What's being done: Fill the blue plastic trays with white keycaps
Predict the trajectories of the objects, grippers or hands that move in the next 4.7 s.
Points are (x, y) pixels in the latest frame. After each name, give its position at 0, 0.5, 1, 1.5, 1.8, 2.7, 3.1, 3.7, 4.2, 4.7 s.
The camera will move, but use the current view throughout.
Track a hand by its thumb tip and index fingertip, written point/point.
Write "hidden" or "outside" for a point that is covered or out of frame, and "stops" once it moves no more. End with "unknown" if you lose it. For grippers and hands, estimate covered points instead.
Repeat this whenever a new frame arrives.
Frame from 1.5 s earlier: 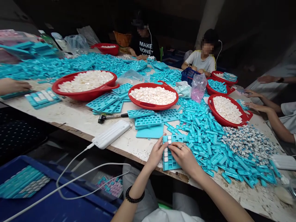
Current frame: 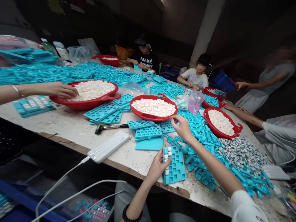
white keycap: hidden hidden (167, 106) (171, 153) (171, 152) (173, 154) (172, 157) (172, 156) (171, 155) (172, 153)
left hand: (173, 158)/(167, 144) (173, 157)/(167, 144) (169, 154)/(167, 145) (169, 152)/(167, 145) (170, 152)/(168, 145) (174, 155)/(172, 146) (177, 162)/(173, 153) (178, 158)/(173, 151) (176, 158)/(173, 150) (176, 156)/(173, 149)
right hand: (173, 121)/(169, 120) (166, 111)/(166, 110) (169, 109)/(166, 108) (178, 159)/(173, 157) (178, 154)/(176, 152) (175, 160)/(172, 158) (175, 163)/(171, 161) (175, 163)/(172, 155) (180, 160)/(177, 153) (185, 131)/(182, 130)

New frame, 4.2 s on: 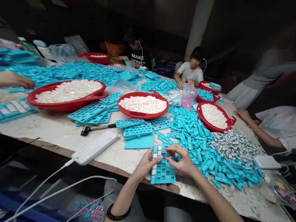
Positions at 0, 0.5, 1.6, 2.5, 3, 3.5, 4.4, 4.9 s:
blue plastic keycap tray: (163, 165) (165, 160) (165, 163) (166, 159) (166, 160) (166, 160) (166, 160) (164, 162)
left hand: (164, 155)/(163, 147) (163, 153)/(163, 146) (163, 153)/(161, 144) (158, 150)/(160, 145) (159, 151)/(160, 146) (159, 151)/(161, 145) (161, 152)/(161, 145) (160, 154)/(162, 144)
right hand: (168, 157)/(164, 150) (174, 127)/(171, 126) (233, 137)/(234, 136) (168, 160)/(165, 160) (164, 162)/(161, 160) (164, 162)/(160, 160) (163, 138)/(160, 136) (151, 119)/(149, 115)

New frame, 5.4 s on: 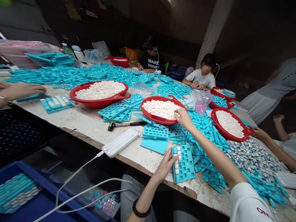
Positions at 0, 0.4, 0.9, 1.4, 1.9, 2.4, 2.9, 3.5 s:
white keycap: hidden hidden (181, 113) (187, 154) (187, 159) (182, 158) (180, 155) (179, 156)
left hand: (179, 155)/(179, 147) (179, 155)/(179, 147) (181, 161)/(179, 148) (178, 155)/(174, 141) (180, 153)/(178, 144) (181, 154)/(180, 146) (185, 160)/(182, 147) (183, 158)/(181, 148)
right hand: (175, 115)/(174, 112) (181, 114)/(181, 114) (181, 114)/(179, 114) (189, 155)/(187, 155) (189, 160)/(185, 158) (185, 161)/(182, 159) stops

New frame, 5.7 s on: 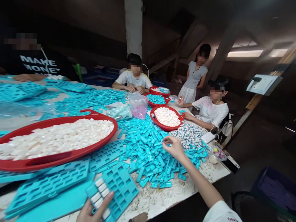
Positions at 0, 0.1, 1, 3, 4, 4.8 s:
white keycap: hidden hidden (102, 190) (101, 192) (95, 188) (101, 185)
white keycap: hidden hidden (105, 195) hidden (98, 193) (103, 190)
white keycap: hidden hidden hidden hidden (110, 179) (106, 200)
small key switch: (163, 143) (150, 153) (107, 206) hidden hidden hidden
right hand: (162, 143)/(162, 142) (150, 154)/(150, 152) (111, 208)/(105, 211) (76, 160)/(70, 162) (108, 182)/(110, 177) (106, 204)/(106, 199)

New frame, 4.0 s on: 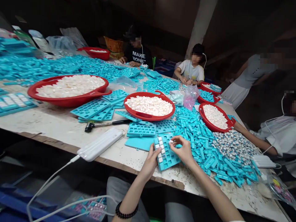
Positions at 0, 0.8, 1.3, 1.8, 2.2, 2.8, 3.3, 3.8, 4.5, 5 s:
white keycap: (171, 142) (167, 154) (165, 155) (165, 155) (165, 152) (164, 152) (166, 153) (166, 152) (164, 155) (165, 155)
left hand: (161, 146)/(159, 140) (162, 147)/(157, 139) (162, 149)/(157, 140) (169, 155)/(157, 140) (168, 152)/(158, 140) (168, 153)/(157, 140) (170, 153)/(163, 142) (169, 154)/(162, 142) (168, 156)/(163, 141) (168, 158)/(161, 140)
right hand: (170, 143)/(171, 141) (167, 157)/(167, 153) (166, 157)/(164, 154) (168, 158)/(165, 155) (168, 157)/(166, 154) (168, 158)/(166, 156) (171, 158)/(171, 156) (173, 154)/(177, 142) (163, 167)/(172, 140) (165, 159)/(181, 134)

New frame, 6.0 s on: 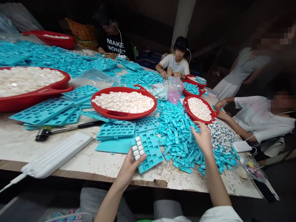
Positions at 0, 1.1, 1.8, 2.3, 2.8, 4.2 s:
white keycap: (139, 143) (143, 148) (142, 146) (142, 145) hidden (146, 143)
white keycap: (141, 148) (145, 153) (143, 151) (142, 149) hidden (146, 147)
white keycap: (142, 152) (146, 158) (144, 155) (144, 154) hidden (146, 152)
white keycap: hidden hidden hidden hidden (125, 103) (145, 163)
left hand: (145, 152)/(141, 141) (142, 155)/(140, 141) (143, 159)/(141, 141) (142, 154)/(138, 141) unknown
right hand: (191, 127)/(192, 123) (149, 167)/(148, 165) (150, 166)/(147, 165) (144, 139)/(139, 138) (127, 104)/(125, 104) (148, 165)/(144, 163)

